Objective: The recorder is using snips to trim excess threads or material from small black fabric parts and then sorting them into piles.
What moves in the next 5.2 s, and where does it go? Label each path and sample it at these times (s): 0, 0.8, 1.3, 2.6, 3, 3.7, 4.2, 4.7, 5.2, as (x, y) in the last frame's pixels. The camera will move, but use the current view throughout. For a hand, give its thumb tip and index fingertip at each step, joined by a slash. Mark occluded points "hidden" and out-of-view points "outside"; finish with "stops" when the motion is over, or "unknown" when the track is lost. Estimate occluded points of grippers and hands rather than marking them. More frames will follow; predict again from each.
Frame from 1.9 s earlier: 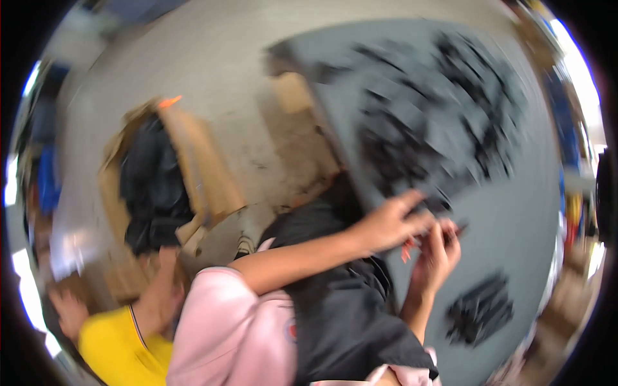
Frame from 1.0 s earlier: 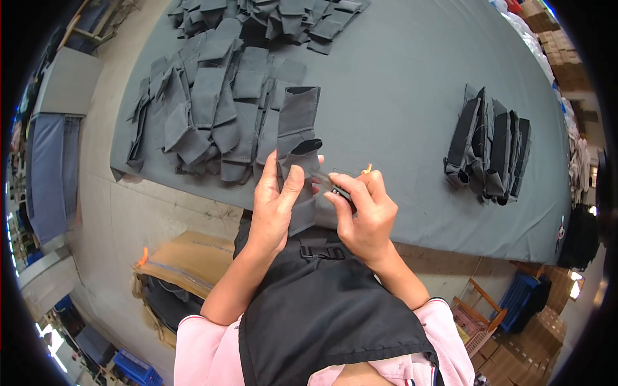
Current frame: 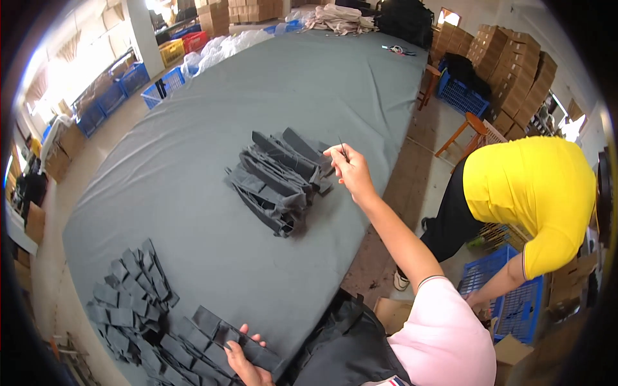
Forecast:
dark gray sewn fabric strip: (235, 340) (238, 327) (263, 321) (300, 314) (302, 307) (282, 339) (260, 350) (273, 338) (264, 349)
black thread snips with orange cord: (344, 152) hidden hidden (542, 299) (543, 296) (330, 329) (298, 336) (289, 338) (298, 341)
left hand: (227, 341)/(232, 331) (237, 329)/(244, 322) (262, 321)/(266, 313) (287, 313)/(302, 305) (289, 305)/(307, 298) (278, 344)/(284, 330) (260, 353)/(262, 340) (281, 344)/(262, 334) (258, 350)/(265, 341)
right hand: (331, 150)/(326, 157) (305, 150)/(306, 142) (315, 142)/(314, 136) (541, 320)/(543, 331) (543, 320)/(532, 343) (308, 340)/(299, 339) (291, 347)/(281, 341) (292, 343)/(280, 338) (299, 347)/(287, 339)

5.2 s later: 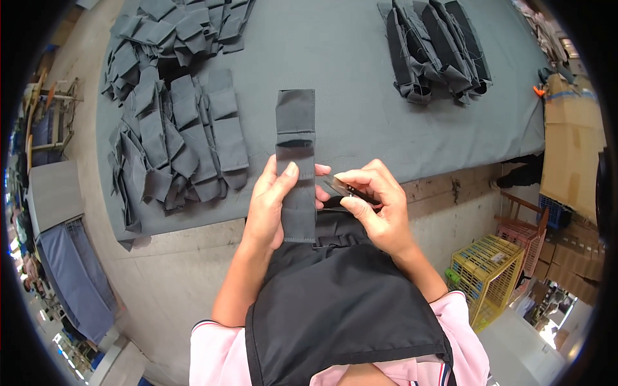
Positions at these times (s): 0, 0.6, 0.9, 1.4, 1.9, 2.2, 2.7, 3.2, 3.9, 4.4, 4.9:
dark gray sewn fabric strip: (297, 166) (305, 169) (314, 174) (288, 164) (302, 170) (307, 169) (305, 164) (309, 165) (305, 168) (305, 172) (312, 178)
black thread snips with orange cord: (348, 190) (351, 159) (350, 162) (358, 184) (341, 195) (363, 192) (346, 183) (333, 185) (355, 181) (346, 185) (345, 185)
left hand: (293, 160)/(305, 157) (304, 174)/(310, 160) (314, 181)/(307, 152) (272, 146)/(293, 147) (282, 152)/(308, 158) (302, 167)/(304, 150) (299, 169)/(294, 144) (300, 173)/(297, 141) (296, 176)/(292, 146) (296, 178)/(293, 149) (314, 184)/(307, 152)
right hand: (342, 198)/(340, 177) (348, 166)/(353, 143) (346, 169)/(349, 146) (349, 186)/(349, 168) (335, 186)/(321, 164) (347, 185)/(339, 167) (340, 189)/(350, 177) (330, 193)/(339, 176) (351, 187)/(361, 171) (344, 192)/(350, 169) (334, 189)/(325, 157)

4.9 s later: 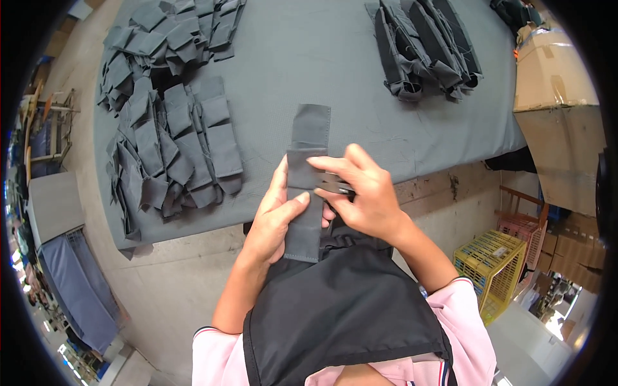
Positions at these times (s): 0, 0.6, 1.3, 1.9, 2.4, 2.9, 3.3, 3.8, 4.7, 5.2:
dark gray sewn fabric strip: (306, 180) (325, 184) (301, 195) (304, 196) (309, 201) (310, 195) (318, 179) (323, 173) (311, 180) (312, 177)
black thread snips with orange cord: (338, 186) (364, 135) (348, 188) (353, 191) (332, 191) (342, 183) (346, 183) (353, 138) (352, 200) (358, 198)
left hand: (308, 186)/(300, 154) (326, 197)/(315, 181) (309, 195)/(305, 173) (311, 202)/(301, 187) (317, 213)/(311, 195) (316, 204)/(314, 192) (307, 157)/(297, 181) (340, 213)/(329, 162) (319, 234)/(313, 172) (323, 227)/(316, 171)
right hand: (328, 190)/(317, 159) (351, 133)/(342, 145) (345, 195)/(347, 171) (345, 198)/(346, 182) (333, 197)/(333, 181) (332, 192)/(334, 173) (330, 182)/(338, 168) (337, 147)/(329, 136) (351, 207)/(349, 189) (353, 202)/(355, 186)

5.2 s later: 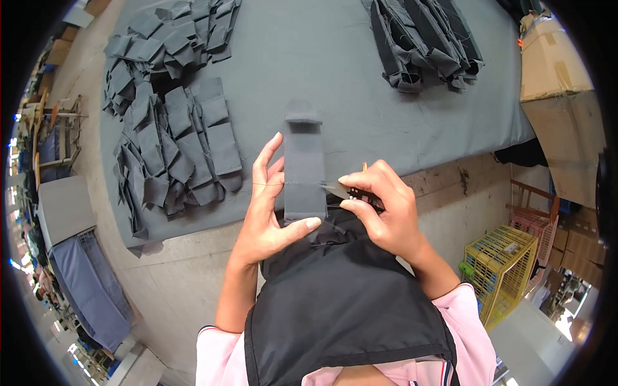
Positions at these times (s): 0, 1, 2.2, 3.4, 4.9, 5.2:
dark gray sewn fabric strip: (304, 174) (306, 166) (296, 143) (288, 137) (289, 152) (295, 159)
black thread snips with orange cord: (351, 193) (338, 186) (360, 154) (353, 154) (324, 201) (321, 210)
left hand: (316, 224)/(309, 168) (322, 228)/(310, 183) (319, 194)/(303, 147) (310, 219)/(288, 141) (300, 200)/(289, 163) (301, 212)/(292, 167)
right hand: (347, 198)/(348, 182) (336, 196)/(339, 176) (338, 159)/(326, 169) (320, 165)/(335, 172) (328, 205)/(329, 189) (326, 213)/(319, 197)

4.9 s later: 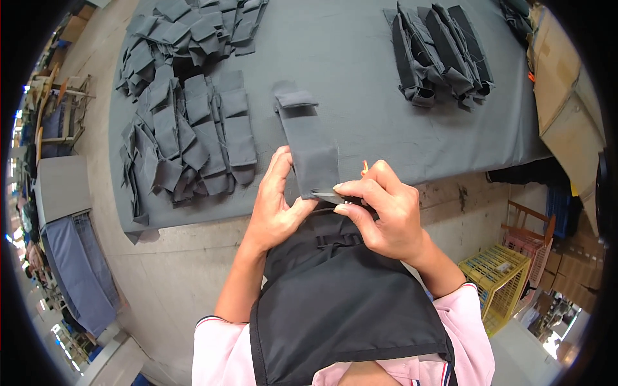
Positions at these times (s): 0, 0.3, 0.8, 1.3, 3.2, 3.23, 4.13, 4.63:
dark gray sewn fabric strip: (309, 150) (313, 157) (312, 155) (310, 153) (316, 159) (315, 160) (303, 164) (291, 140)
black thread snips with orange cord: (341, 199) (336, 208) (332, 205) (330, 210) (355, 151) (356, 151) (323, 136) (352, 150)
left hand: (315, 197)/(308, 161) (313, 209)/(309, 165) (317, 202)/(308, 165) (306, 198)/(305, 158) (321, 169)/(309, 132) (321, 167)/(312, 137) (303, 166)/(302, 161) (283, 151)/(268, 172)
right hand: (344, 203)/(347, 188) (340, 212)/(337, 194) (331, 213)/(343, 198) (328, 220)/(342, 203) (335, 148)/(337, 161) (335, 146)/(336, 159) (308, 147)/(311, 149) (337, 157)/(350, 131)

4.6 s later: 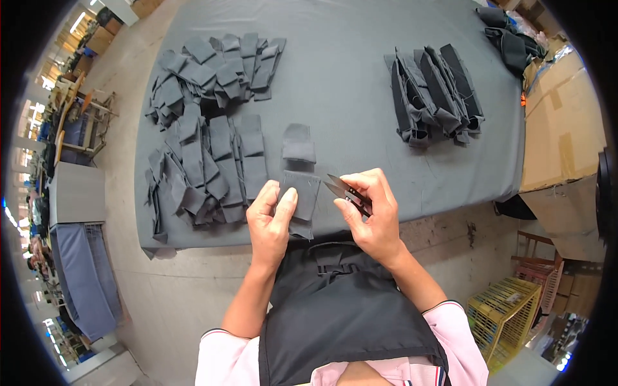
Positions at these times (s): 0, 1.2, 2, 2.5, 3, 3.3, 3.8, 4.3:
dark gray sewn fabric strip: (299, 183) (305, 185) (303, 207) (316, 212) (309, 215) stops
black thread snips with orange cord: (348, 193) (328, 202) (337, 218) (335, 178) (349, 229) (346, 226) (352, 224) (341, 232)
left hand: (293, 193)/(280, 209) (310, 208)/(297, 214) (293, 198)/(291, 219) (305, 213)/(315, 224) (300, 202)/(300, 214) stops
right hand: (336, 199)/(346, 177) (328, 206)/(329, 189) (328, 220)/(319, 199) (321, 184)/(330, 192) (343, 233)/(349, 215) (346, 232)/(347, 218) (351, 231)/(351, 218) (342, 238)/(346, 225)

